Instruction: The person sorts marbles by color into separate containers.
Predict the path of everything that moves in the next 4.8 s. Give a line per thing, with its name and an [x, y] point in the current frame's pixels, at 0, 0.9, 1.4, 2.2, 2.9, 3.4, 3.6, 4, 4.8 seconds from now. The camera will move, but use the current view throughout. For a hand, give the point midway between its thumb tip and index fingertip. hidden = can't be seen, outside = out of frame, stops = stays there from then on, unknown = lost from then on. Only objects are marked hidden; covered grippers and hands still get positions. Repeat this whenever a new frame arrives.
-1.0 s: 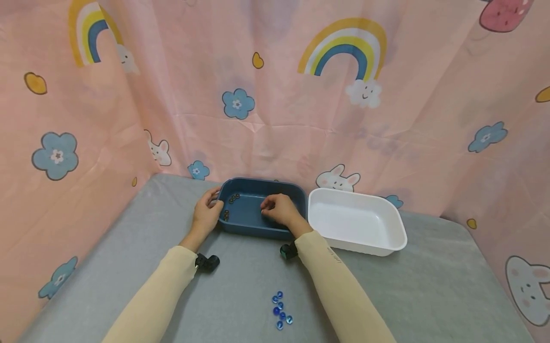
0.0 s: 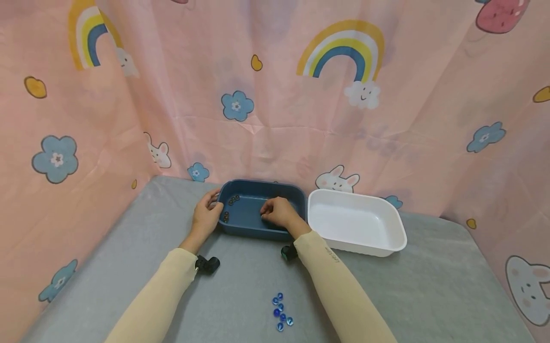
red glass marble: [262, 216] [261, 215] [275, 207] stops
left hand: [230, 195] [230, 196] [230, 196] [230, 196] [231, 197] [230, 196] [230, 196] [230, 196] [222, 204]
right hand: [269, 215] [269, 211] [269, 201] [302, 196] [350, 200] [389, 206] [401, 210] [408, 217] [403, 220]

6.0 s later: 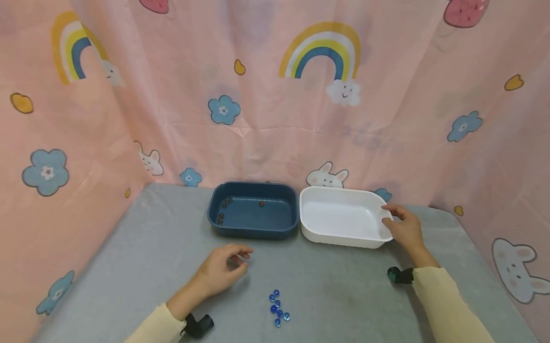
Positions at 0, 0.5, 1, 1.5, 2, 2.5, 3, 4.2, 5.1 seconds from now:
blue glass marble: [272, 297] [272, 297] [272, 297] [271, 296] [271, 296] [271, 297] [271, 296] [273, 257] [287, 228]
left hand: [258, 257] [277, 286] [282, 298] [280, 296] [279, 295] [279, 297] [279, 295] [281, 257] [295, 228]

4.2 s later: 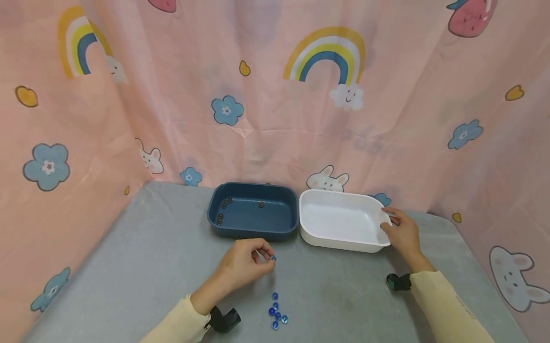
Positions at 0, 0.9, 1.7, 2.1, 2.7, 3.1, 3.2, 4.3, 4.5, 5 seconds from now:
blue glass marble: [273, 258] [287, 230] [299, 221] [306, 216] [315, 212] [317, 212] [318, 212] [326, 212] [327, 215] [326, 220]
left hand: [281, 259] [296, 230] [306, 221] [314, 217] [322, 211] [325, 212] [326, 212] [334, 213] [335, 214] [334, 220]

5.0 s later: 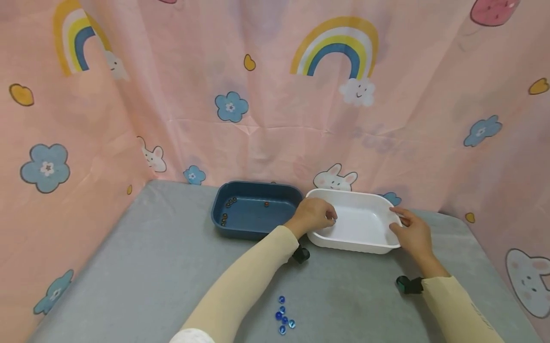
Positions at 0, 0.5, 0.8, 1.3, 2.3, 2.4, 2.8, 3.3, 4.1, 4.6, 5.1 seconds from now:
blue glass marble: [333, 220] [332, 223] [331, 224] [330, 226] hidden hidden hidden [326, 228] stops
left hand: [342, 221] [339, 224] [337, 224] [336, 226] [341, 221] [343, 219] [346, 211] [342, 228] [328, 256] [314, 271] [298, 290]

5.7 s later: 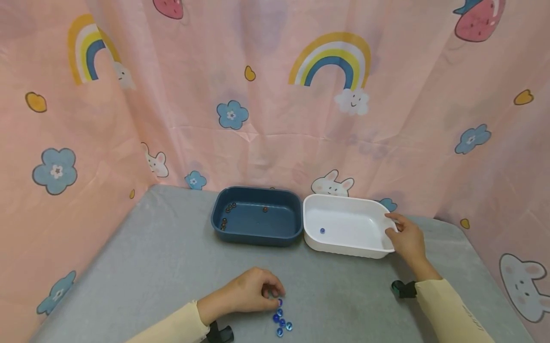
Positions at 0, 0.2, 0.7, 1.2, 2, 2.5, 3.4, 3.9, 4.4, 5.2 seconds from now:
blue glass marble: [279, 302] [279, 303] [280, 302] [280, 301] [284, 282] [292, 267] [308, 240] [316, 227] [323, 222] [337, 227]
left hand: [289, 299] [289, 300] [289, 301] [288, 300] [292, 280] [300, 266] [317, 239] [323, 227] [331, 222] [345, 226]

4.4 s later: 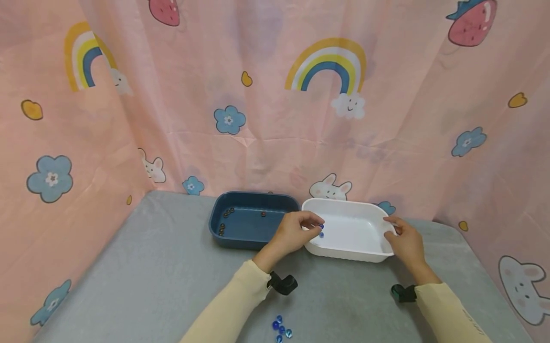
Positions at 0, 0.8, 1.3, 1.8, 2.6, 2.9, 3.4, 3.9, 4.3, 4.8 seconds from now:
blue glass marble: [321, 226] [336, 231] [342, 229] [345, 231] [345, 235] [347, 239] [345, 241] [346, 243] [353, 245] [362, 248]
left hand: [329, 226] [344, 229] [350, 228] [353, 232] [352, 235] [353, 238] [350, 239] [352, 238] [357, 232] [355, 227]

